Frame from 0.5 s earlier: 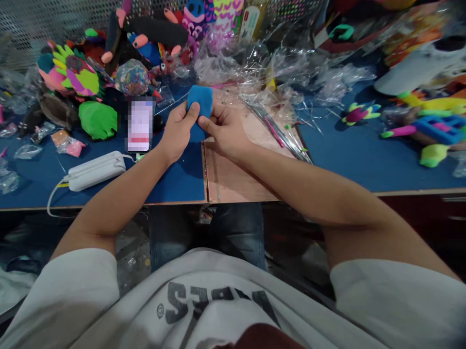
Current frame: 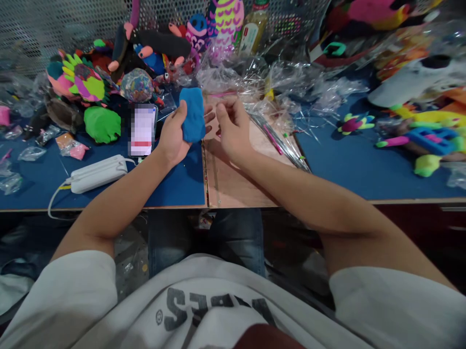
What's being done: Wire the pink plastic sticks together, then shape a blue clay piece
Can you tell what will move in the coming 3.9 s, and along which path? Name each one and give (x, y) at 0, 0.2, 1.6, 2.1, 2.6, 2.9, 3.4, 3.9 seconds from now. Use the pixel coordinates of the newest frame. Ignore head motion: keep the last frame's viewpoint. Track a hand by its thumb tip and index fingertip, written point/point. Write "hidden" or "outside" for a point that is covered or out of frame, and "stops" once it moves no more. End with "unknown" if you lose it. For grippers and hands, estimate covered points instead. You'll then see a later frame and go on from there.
blue clay piece: (192, 114) (198, 120) (208, 117) (188, 115) (184, 140) (181, 138) (188, 136) (207, 174)
left hand: (179, 95)/(198, 100) (184, 94)/(204, 101) (203, 108)/(205, 105) (154, 88)/(174, 94) (174, 101)/(182, 97) (174, 110)/(185, 101) (185, 106)/(188, 108) (203, 140)/(214, 139)
right hand: (217, 104)/(213, 109) (215, 116)/(218, 95) (238, 78)/(209, 107) (199, 112)/(201, 118) (183, 149)/(182, 150) (181, 147)/(183, 150) (183, 140)/(186, 143) (196, 139)/(192, 134)

